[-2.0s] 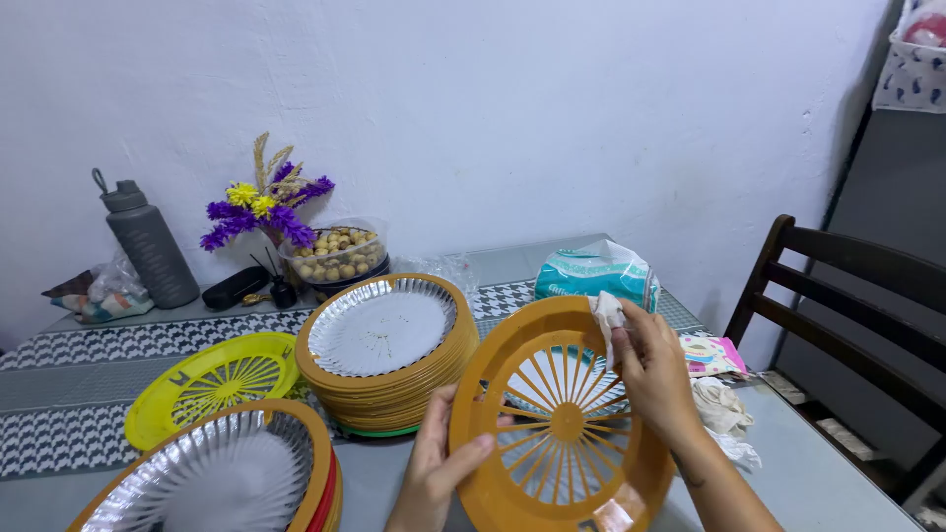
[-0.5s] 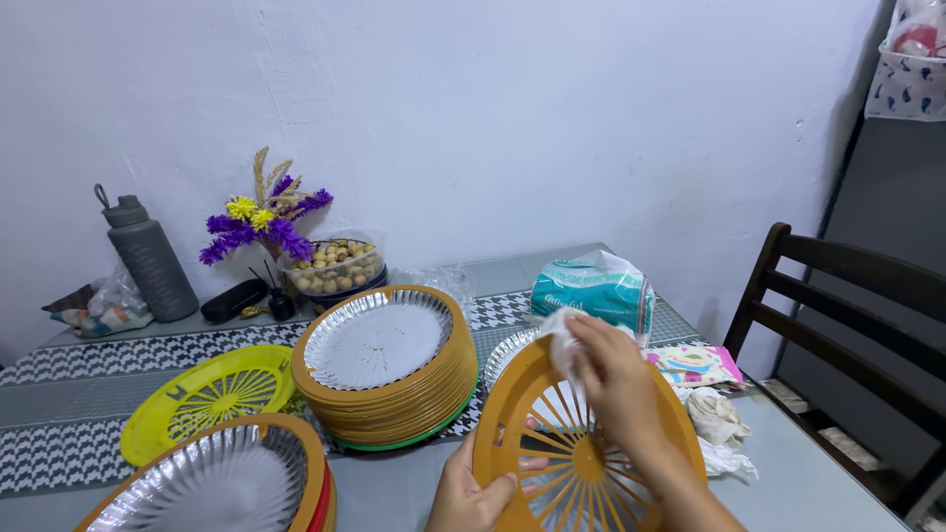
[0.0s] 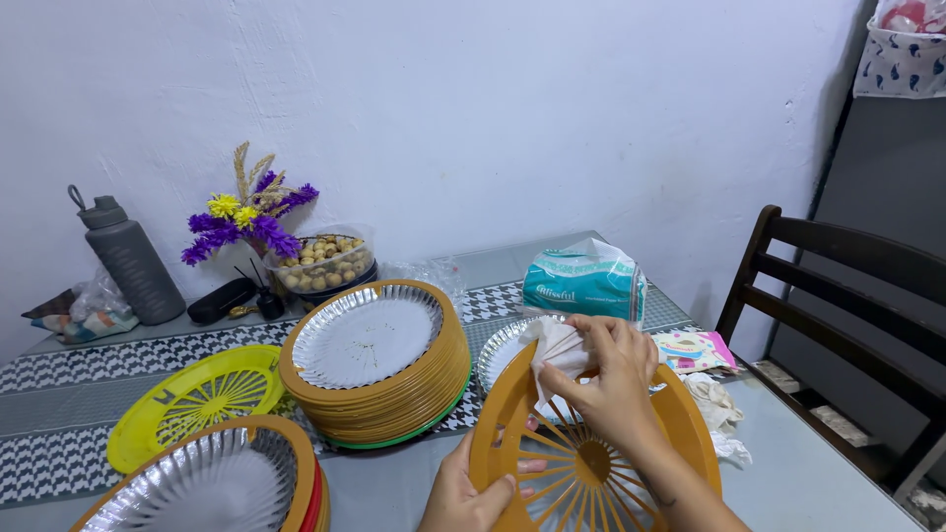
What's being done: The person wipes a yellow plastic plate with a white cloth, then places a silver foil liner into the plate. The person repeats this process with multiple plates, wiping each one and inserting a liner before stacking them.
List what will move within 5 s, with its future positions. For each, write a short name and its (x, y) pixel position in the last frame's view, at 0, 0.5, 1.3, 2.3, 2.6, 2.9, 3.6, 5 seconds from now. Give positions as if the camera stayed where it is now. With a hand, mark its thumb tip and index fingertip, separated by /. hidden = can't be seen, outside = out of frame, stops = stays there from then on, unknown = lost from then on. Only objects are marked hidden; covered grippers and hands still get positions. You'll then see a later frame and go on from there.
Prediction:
mustard-yellow slotted plastic plate: (593, 455) (592, 459) (584, 436) (558, 421) (557, 419) (563, 420) (488, 388) (480, 376)
white wiping cloth: (557, 349) (556, 353) (478, 389) (484, 376) (622, 309) (559, 317) (420, 451) (466, 458)
left hand: (504, 477)/(514, 413) (506, 482)/(520, 417) (501, 464)/(491, 401) (441, 418)/(473, 408) (455, 421)/(482, 397) (432, 421)/(471, 395) (353, 408)/(413, 391) (351, 410)/(390, 390)
right hand: (543, 374)/(569, 327) (550, 358)/(565, 329) (477, 444)/(454, 400) (475, 451)/(473, 390) (602, 326)/(614, 304) (541, 366)/(537, 328) (432, 516)/(417, 466) (502, 475)/(490, 446)

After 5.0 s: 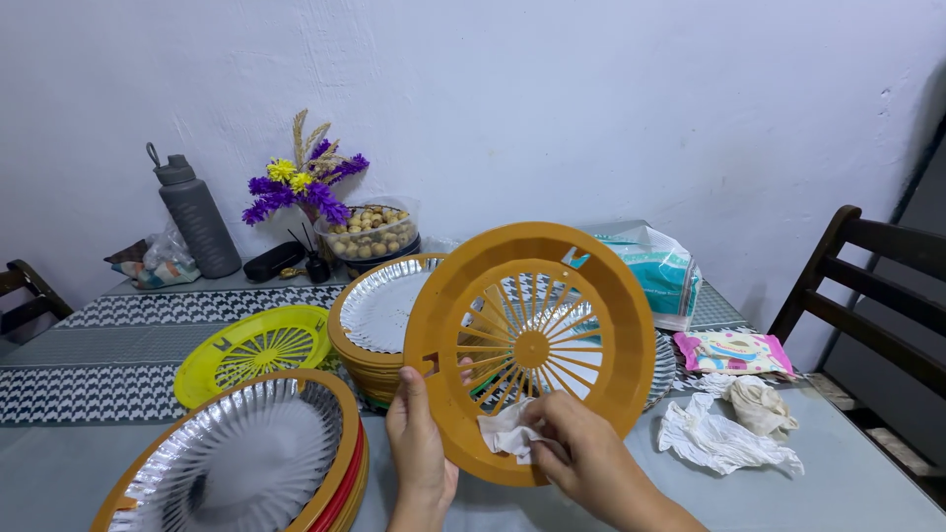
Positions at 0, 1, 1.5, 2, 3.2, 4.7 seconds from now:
mustard-yellow slotted plastic plate: (531, 352) (559, 361) (560, 354) (567, 363) (582, 366) (472, 338)
white wiping cloth: (510, 430) (496, 413) (505, 452) (501, 428) (500, 423) (543, 385)
left hand: (405, 371)/(441, 356) (454, 390)/(504, 364) (434, 382)/(495, 357) (452, 389)/(502, 361) (452, 390)/(504, 361) (357, 383)/(404, 349)
right hand: (545, 451)/(534, 422) (502, 444)/(501, 425) (515, 465)/(510, 445) (513, 447)/(507, 423) (514, 445)/(506, 418) (531, 460)/(517, 396)

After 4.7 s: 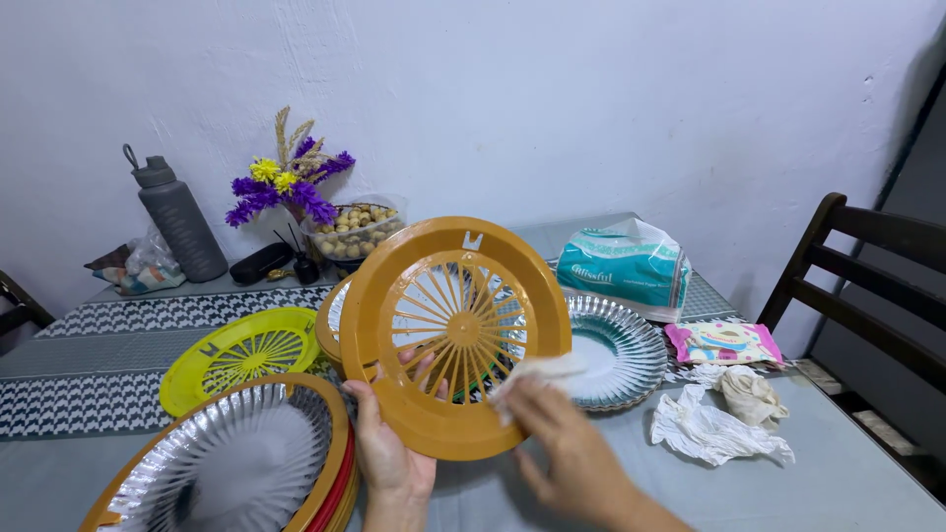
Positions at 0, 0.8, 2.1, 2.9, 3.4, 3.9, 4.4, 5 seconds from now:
mustard-yellow slotted plastic plate: (460, 334) (492, 318) (481, 317) (481, 337) (484, 314) (481, 317) (487, 316) (485, 311)
white wiping cloth: (532, 380) (582, 362) (541, 383) (573, 363) (571, 358) (536, 398) (539, 390) (544, 384)
left hand: (343, 384)/(391, 348) (487, 410)/(488, 353) (430, 388)/(469, 350) (484, 391)/(455, 353) (454, 389)/(473, 351) stops
right hand: (522, 454)/(506, 391) (562, 412)/(548, 377) (547, 452)/(523, 401) (569, 411)/(549, 377) (575, 405)/(541, 367) (561, 444)/(519, 402) (556, 442)/(520, 405) (552, 441)/(519, 400)

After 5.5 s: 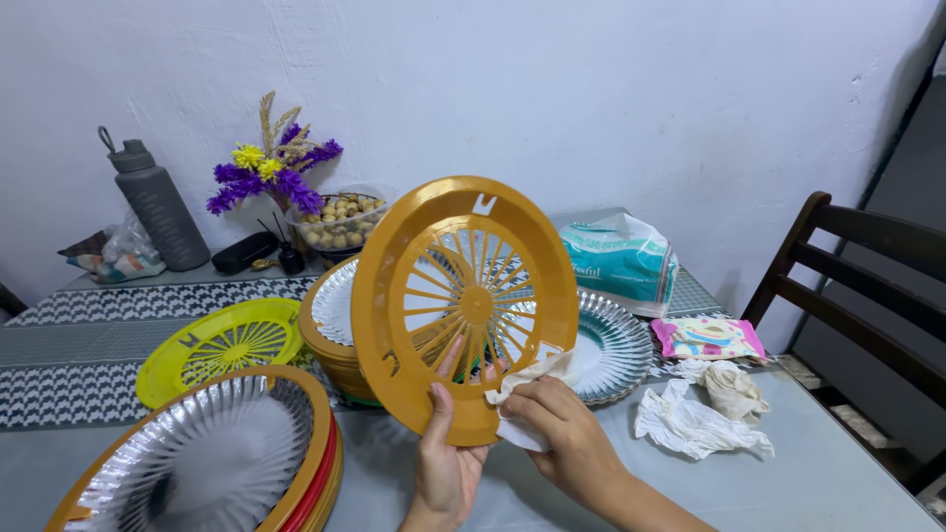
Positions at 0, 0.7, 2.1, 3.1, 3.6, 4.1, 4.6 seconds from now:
mustard-yellow slotted plastic plate: (470, 307) (478, 308) (476, 302) (484, 311) (493, 313) (489, 316) (497, 323)
white wiping cloth: (529, 389) (530, 384) (507, 408) (553, 385) (533, 395) (525, 406) (579, 343)
left hand: (430, 384)/(460, 345) (437, 384)/(465, 344) (415, 378)/(460, 339) (410, 380)/(437, 341) (421, 377)/(445, 341) stops
right hand: (520, 440)/(506, 403) (521, 441)/(508, 396) (514, 462)/(480, 420) (548, 431)/(532, 388) (513, 443)/(501, 425) (509, 449)/(501, 423) (581, 387)/(576, 365)

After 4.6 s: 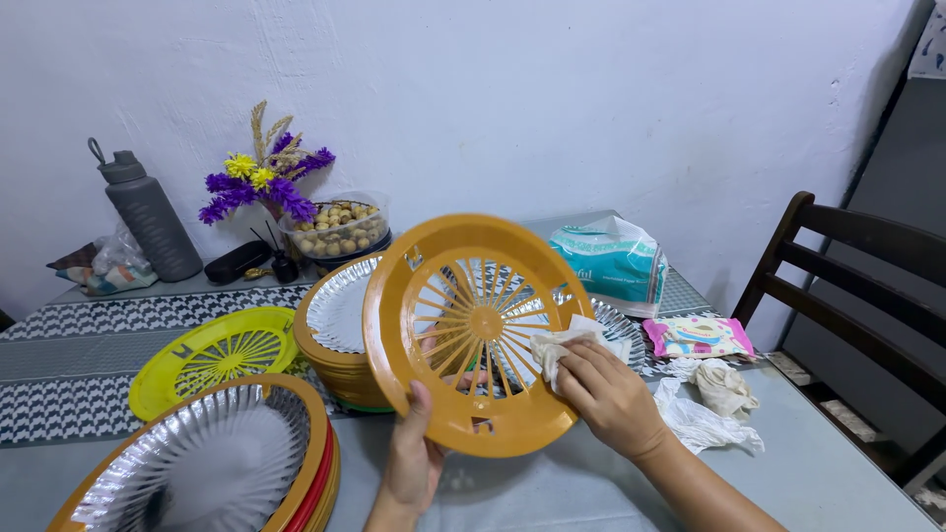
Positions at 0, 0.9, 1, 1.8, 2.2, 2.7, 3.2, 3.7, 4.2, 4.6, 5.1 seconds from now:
mustard-yellow slotted plastic plate: (483, 330) (482, 318) (483, 322) (469, 318) (475, 322) (469, 319) (468, 330) (467, 319) (469, 318) (545, 360) (562, 380)
white wiping cloth: (565, 347) (535, 376) (565, 343) (515, 386) (560, 343) (543, 351) (538, 365) (525, 387) (653, 330) (585, 328) (569, 328)
left hand: (413, 383)/(434, 347) (413, 391)/(443, 355) (418, 385)/(449, 354) (432, 390)/(444, 353) (426, 386)/(447, 350) (400, 381)/(430, 350) (485, 417)/(470, 374) (476, 426)/(461, 369) (465, 423)/(459, 375) (457, 398)/(456, 369) (477, 401)/(490, 389)
right hand: (568, 391)/(562, 369) (544, 408)/(536, 387) (563, 379)/(559, 364) (503, 439)/(487, 408) (545, 395)/(533, 360) (557, 401)/(532, 364) (538, 417)/(519, 374) (557, 420)/(530, 379) (657, 343)/(653, 300) (582, 383)/(574, 322) (575, 366)/(572, 315)

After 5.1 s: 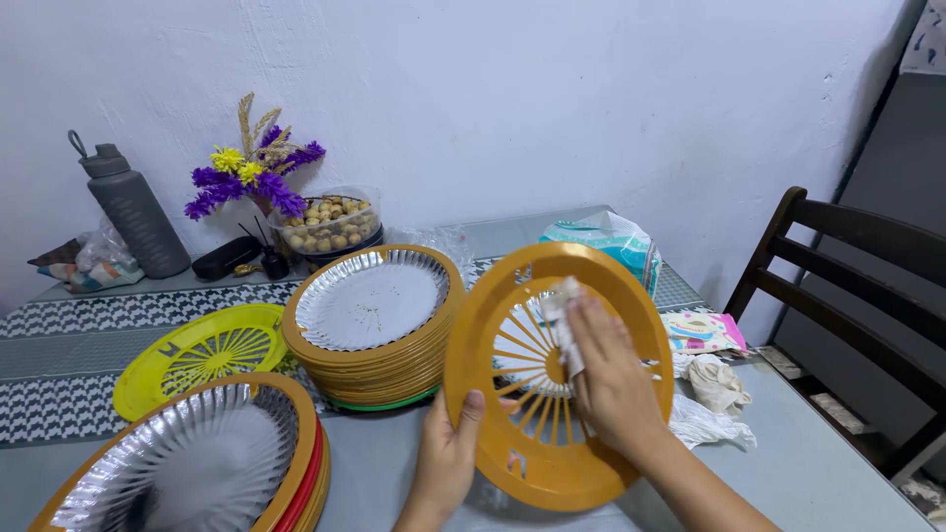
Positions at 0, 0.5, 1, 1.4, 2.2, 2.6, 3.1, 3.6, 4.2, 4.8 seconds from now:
mustard-yellow slotted plastic plate: (559, 372) (542, 357) (578, 378) (499, 326) (467, 312) (491, 334) (533, 382) (523, 386) (503, 388) (506, 388)
white wiping cloth: (566, 321) (502, 369) (583, 320) (496, 388) (484, 426) (587, 361) (620, 301) (527, 253) (510, 273) (459, 284)
left hand: (473, 395)/(487, 382) (447, 385)/(460, 371) (494, 402)/(508, 391) (410, 378)/(428, 366) (389, 377)/(405, 358) (393, 398)/(404, 337) (403, 375)/(424, 340) (408, 373)/(443, 360) (406, 379)/(432, 348) (403, 371)/(431, 343)
right hand: (572, 359)/(568, 307) (522, 437)/(492, 377) (589, 357)/(578, 303) (521, 434)/(495, 403) (515, 451)/(481, 436) (613, 377)/(591, 339) (630, 307)/(632, 291) (514, 290)/(508, 267) (514, 289)/(510, 275) (453, 329)/(446, 307)

